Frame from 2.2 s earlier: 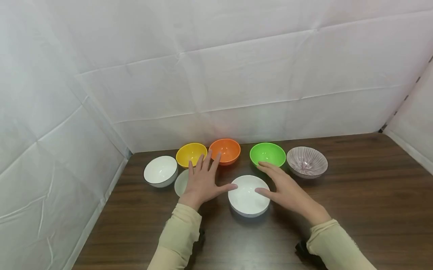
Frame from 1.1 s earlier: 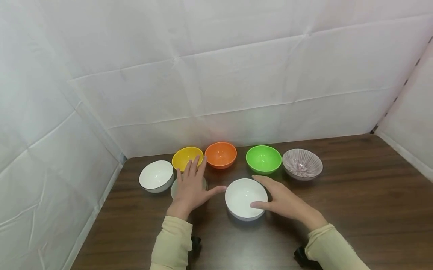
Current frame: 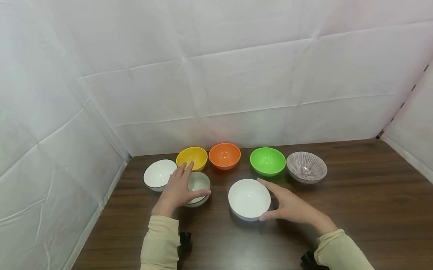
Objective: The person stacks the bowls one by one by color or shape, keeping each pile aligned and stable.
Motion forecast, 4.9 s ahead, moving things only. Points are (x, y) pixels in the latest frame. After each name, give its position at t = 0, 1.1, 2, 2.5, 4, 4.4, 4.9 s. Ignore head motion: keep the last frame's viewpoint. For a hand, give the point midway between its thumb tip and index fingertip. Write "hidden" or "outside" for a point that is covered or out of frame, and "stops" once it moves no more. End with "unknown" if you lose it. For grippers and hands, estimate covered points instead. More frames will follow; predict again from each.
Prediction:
pale grey-green ceramic bowl: (194, 188) (194, 188) (199, 188) (202, 183) (231, 179) (241, 183) (247, 186)
left hand: (204, 175) (203, 185) (206, 184) (209, 180) (235, 178) (244, 183) (249, 186)

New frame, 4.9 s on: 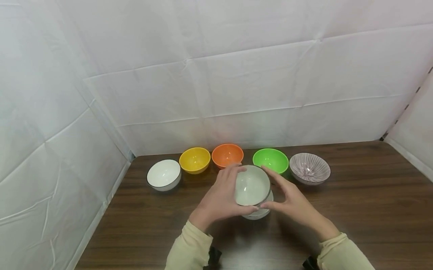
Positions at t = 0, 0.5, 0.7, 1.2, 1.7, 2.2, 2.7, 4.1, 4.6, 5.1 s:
pale grey-green ceramic bowl: (250, 186) (250, 189) (250, 189) (251, 192) stops
left hand: (252, 186) (246, 188) (247, 188) (248, 191) (249, 192) (250, 194) (250, 194) (248, 194) (244, 193) (240, 192)

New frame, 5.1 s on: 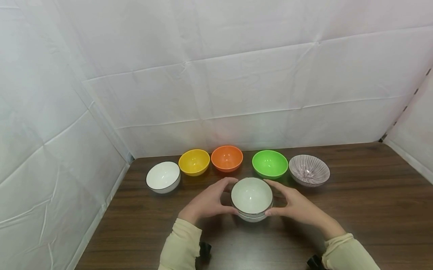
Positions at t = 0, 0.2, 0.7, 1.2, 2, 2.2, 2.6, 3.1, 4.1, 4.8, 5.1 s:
left hand: (240, 194) (238, 193) (234, 192) (223, 191) (204, 184) (196, 182) (185, 178) (173, 176) (156, 173) stops

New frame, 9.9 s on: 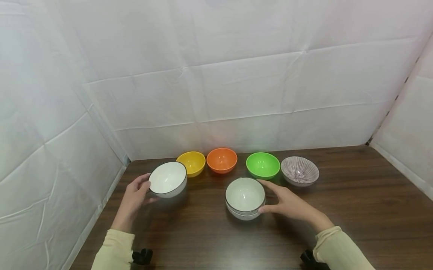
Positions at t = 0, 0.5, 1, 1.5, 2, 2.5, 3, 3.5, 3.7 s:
white bowl with dark rim: (168, 179) (171, 179) (177, 176) (184, 172) (190, 171) (196, 169) (202, 169) (209, 169) hidden
left hand: (155, 176) (157, 175) (164, 172) (171, 168) (177, 167) (182, 165) (189, 164) (196, 163) unknown

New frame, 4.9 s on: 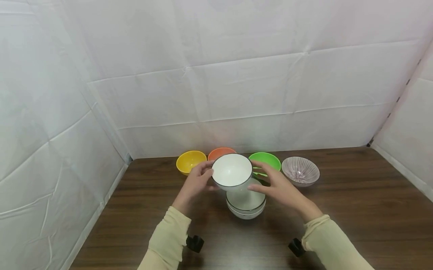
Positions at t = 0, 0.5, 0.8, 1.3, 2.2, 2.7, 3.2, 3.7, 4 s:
white bowl with dark rim: (232, 172) (237, 174) (240, 177) (243, 181) (246, 188) stops
left hand: (218, 165) (222, 167) (225, 168) (229, 172) unknown
right hand: (250, 172) (252, 172) (255, 174) (259, 178) (262, 185) stops

